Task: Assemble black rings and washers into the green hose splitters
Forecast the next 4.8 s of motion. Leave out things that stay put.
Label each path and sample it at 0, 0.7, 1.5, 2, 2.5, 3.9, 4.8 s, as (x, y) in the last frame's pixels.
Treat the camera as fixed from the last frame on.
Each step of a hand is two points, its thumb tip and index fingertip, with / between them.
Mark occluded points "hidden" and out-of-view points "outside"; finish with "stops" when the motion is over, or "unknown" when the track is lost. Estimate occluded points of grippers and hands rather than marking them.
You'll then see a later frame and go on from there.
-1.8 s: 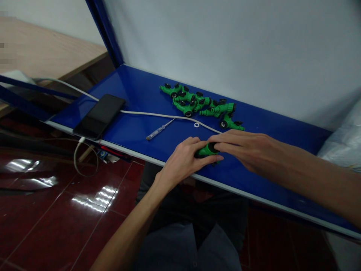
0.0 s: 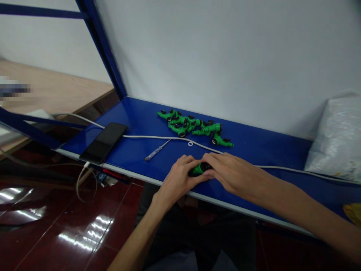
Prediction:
green hose splitter: (197, 170) (199, 171) (195, 170) (196, 170) (196, 170) (207, 172) (209, 174)
black ring: (205, 166) (207, 169) (207, 166) (207, 167) (206, 166) (217, 165) (211, 168)
white washer: (190, 144) (192, 146) (207, 166) (207, 167) (206, 165) (208, 162) (204, 168)
left hand: (213, 178)/(208, 167) (214, 179)/(207, 167) (209, 175)/(207, 165) (207, 174)/(207, 164) (208, 174)/(207, 163) (208, 166)/(211, 163) (204, 166)/(212, 162)
right hand: (211, 171)/(203, 167) (194, 147)/(191, 149) (213, 174)/(207, 171) (213, 179)/(207, 171) (209, 180)/(206, 172) (204, 179)/(210, 160) (207, 178)/(208, 165)

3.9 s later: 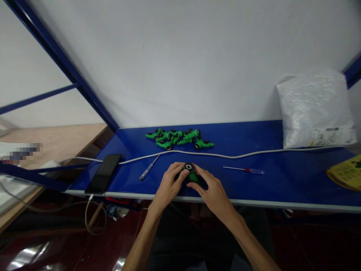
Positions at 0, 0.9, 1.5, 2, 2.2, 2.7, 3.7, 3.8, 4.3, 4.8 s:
green hose splitter: (192, 175) (194, 177) (199, 172) (196, 163) (190, 147) (186, 148) (188, 150) stops
black ring: (188, 167) (186, 171) (197, 163) hidden hidden hidden (196, 151) (192, 154) stops
left hand: (188, 170)/(192, 166) (186, 171)/(193, 166) (192, 174)/(194, 166) (180, 169)/(184, 164) (180, 169)/(184, 164) (192, 159)/(184, 155) (186, 153)/(189, 153) (183, 149)/(187, 152) (191, 131)/(190, 124) (193, 142)/(196, 139)
right hand: (188, 182)/(189, 165) (192, 181)/(190, 170) (200, 170)/(197, 166) (191, 165)/(197, 155) (184, 149)/(196, 141) (209, 173)/(207, 172) (249, 172)/(241, 167) stops

